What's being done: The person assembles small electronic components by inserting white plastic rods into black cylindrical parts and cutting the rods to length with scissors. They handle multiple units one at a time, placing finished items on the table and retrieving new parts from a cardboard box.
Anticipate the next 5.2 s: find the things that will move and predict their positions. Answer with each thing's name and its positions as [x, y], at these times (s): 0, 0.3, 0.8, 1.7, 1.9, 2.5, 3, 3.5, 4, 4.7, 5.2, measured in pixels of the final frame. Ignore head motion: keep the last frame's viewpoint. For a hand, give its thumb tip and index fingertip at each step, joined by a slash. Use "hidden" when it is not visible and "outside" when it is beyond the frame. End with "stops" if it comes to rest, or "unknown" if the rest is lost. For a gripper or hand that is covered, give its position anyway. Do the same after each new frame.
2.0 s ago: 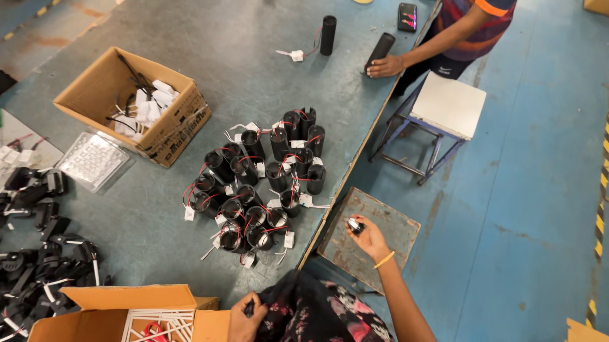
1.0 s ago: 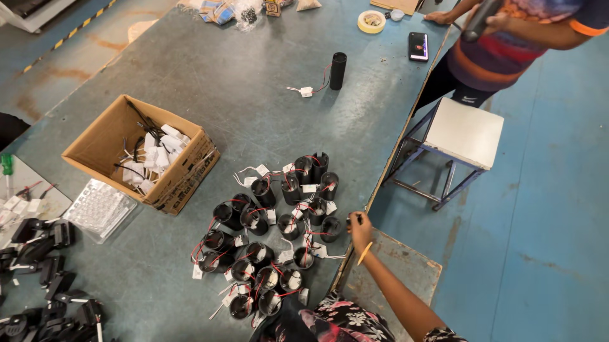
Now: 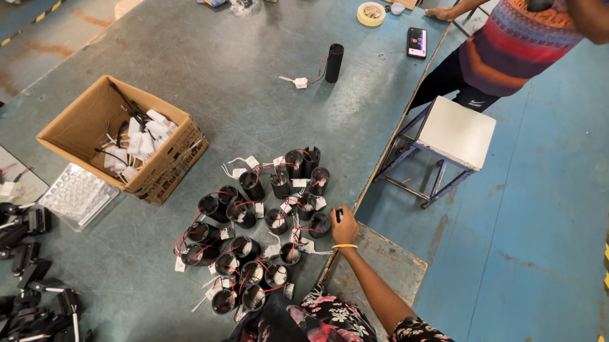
small black round cap with shiny centre: [339, 216] [339, 215] [339, 216] [339, 161] [339, 151] [327, 144] [315, 135] [322, 135] stops
left hand: [240, 335]/[232, 341] outside outside outside outside outside outside outside outside outside outside
right hand: [332, 209]/[338, 210] [332, 208]/[338, 209] [332, 210]/[339, 212] [336, 149]/[336, 147] [340, 138]/[336, 139] [312, 126]/[314, 127] [298, 141]/[302, 120] [312, 134]/[318, 114] [335, 159]/[334, 157] outside outside

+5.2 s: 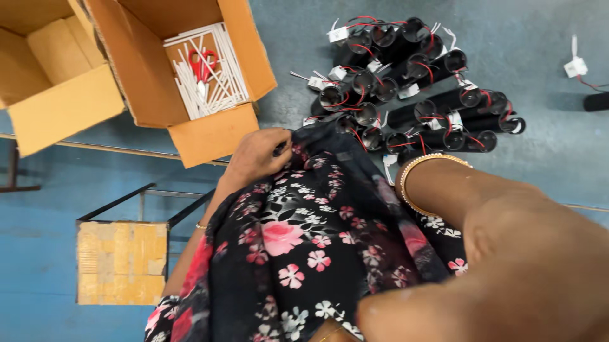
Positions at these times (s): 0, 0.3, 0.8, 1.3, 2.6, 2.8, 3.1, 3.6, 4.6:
black tube with red wires and white driver: hidden hidden [326, 91] [323, 97] [316, 112] [317, 107] [314, 104] stops
left hand: [289, 149]/[282, 145] [289, 139]/[281, 136] [280, 130]/[271, 125] [313, 113]/[312, 85] [308, 135]/[311, 101] [309, 134]/[311, 103] [309, 132]/[312, 102] [309, 129]/[312, 97] [308, 127]/[312, 98]
right hand: outside outside/[268, 340] [326, 98]/[334, 70] [349, 104]/[350, 96] [325, 92]/[327, 93] [333, 87]/[330, 87] [341, 91]/[338, 86] [343, 99]/[340, 86] [339, 96]/[337, 80]

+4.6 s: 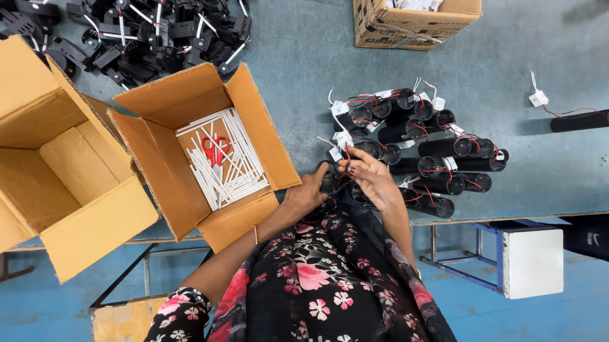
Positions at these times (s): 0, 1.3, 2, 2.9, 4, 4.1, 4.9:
black tube with red wires and white driver: [329, 175] [344, 170] [343, 183] [315, 191] hidden hidden hidden
cardboard box of white rods and scissors: [205, 155] [205, 155] [205, 155] [209, 161] [204, 179] [208, 179] [226, 153]
left hand: [326, 195]/[325, 169] [327, 194]/[321, 172] [320, 233]/[315, 215] [233, 230]/[227, 210] [199, 240]/[194, 220] [200, 239]/[195, 219] [253, 137]/[251, 136]
right hand: [354, 169]/[348, 153] [355, 154]/[348, 145] [351, 174]/[352, 160] [223, 167]/[228, 159] [302, 138]/[305, 134] [313, 142]/[314, 134] [338, 122]/[342, 130]

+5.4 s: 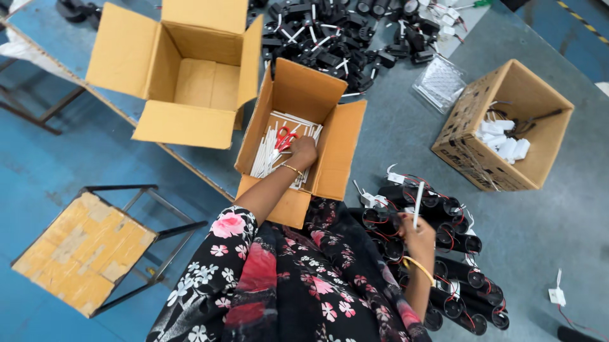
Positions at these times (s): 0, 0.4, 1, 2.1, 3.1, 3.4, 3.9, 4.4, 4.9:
white plastic rod: [418, 206] [408, 181] [257, 138] [243, 91] outside outside outside outside outside
white plastic rod: hidden [307, 129] [242, 132] [198, 60] outside outside outside outside outside
black round base with bracket: hidden hidden hidden [94, 10] [69, 11] outside [65, 22] [92, 25] [107, 30]
left hand: [309, 145]/[310, 144] [297, 149]/[296, 148] [267, 167]/[269, 160] [178, 48]/[167, 38] [92, 52]/[100, 19] [73, 49]/[87, 10] [90, 70]/[115, 32] [104, 58]/[150, 48] [117, 55]/[160, 54]
right hand: [405, 217]/[399, 215] [395, 185]/[387, 179] [280, 177]/[275, 167] [232, 102]/[229, 105] outside outside outside/[95, 2] outside outside

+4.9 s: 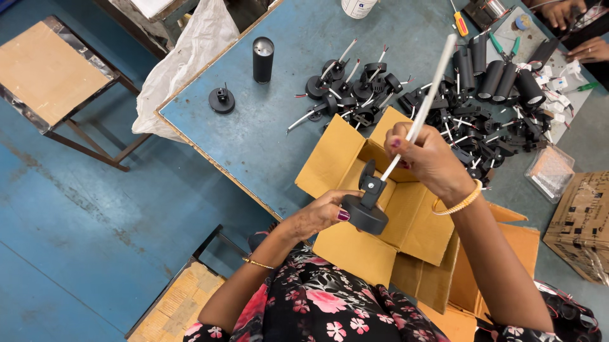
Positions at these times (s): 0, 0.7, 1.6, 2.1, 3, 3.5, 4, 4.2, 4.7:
white plastic rod: [433, 90] [406, 105] [481, 159] [487, 182] [481, 211] [440, 202] [440, 188] [438, 176] [458, 171]
white plastic rod: [404, 147] [338, 92] [270, 102] stops
black round base with bracket: [364, 210] [328, 160] [265, 119] stops
black round base with bracket: [221, 100] [221, 100] [219, 93] [291, 129] [359, 177] [359, 175] [363, 174] [371, 177] [373, 171]
left hand: [346, 214]/[367, 198] [323, 177]/[327, 154] [239, 100]/[203, 83] [311, 149]/[294, 118] [361, 196]/[362, 156] [359, 194]/[358, 153] [361, 193]/[358, 152] [369, 195]/[366, 155] [375, 189]/[372, 146]
right hand: [390, 140]/[399, 149] [402, 126]/[383, 136] [449, 165]/[435, 168] [429, 187]/[424, 176] [398, 190]/[404, 183] [391, 189]/[398, 179] [389, 179]/[399, 174] [387, 167]/[403, 170] [391, 175]/[404, 157]

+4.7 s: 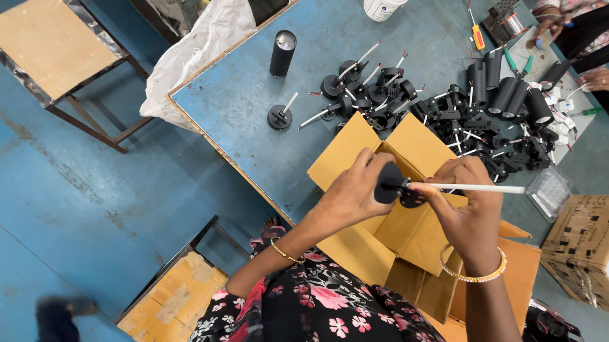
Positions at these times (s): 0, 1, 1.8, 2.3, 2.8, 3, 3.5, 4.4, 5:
cardboard box of white rods and scissors: [500, 285] [500, 285] [500, 285] [500, 285] [500, 285] [500, 285] [500, 285] [437, 263] [399, 246]
white plastic rod: [464, 187] [235, 91] hidden hidden hidden hidden hidden hidden hidden
black round base with bracket: [392, 185] [243, 109] [243, 109] hidden hidden hidden hidden hidden hidden
black cylinder with silver reflector end: [283, 53] [283, 53] [286, 54] [346, 139] [424, 251] [462, 305] outside outside outside
left hand: [391, 202]/[392, 160] [260, 112]/[223, 90] [287, 74]/[273, 48] unknown
right hand: [410, 191]/[425, 175] [460, 250]/[461, 230] [346, 249]/[362, 232] [330, 243]/[346, 226] [382, 270]/[407, 242] [452, 325]/[490, 297] outside outside outside

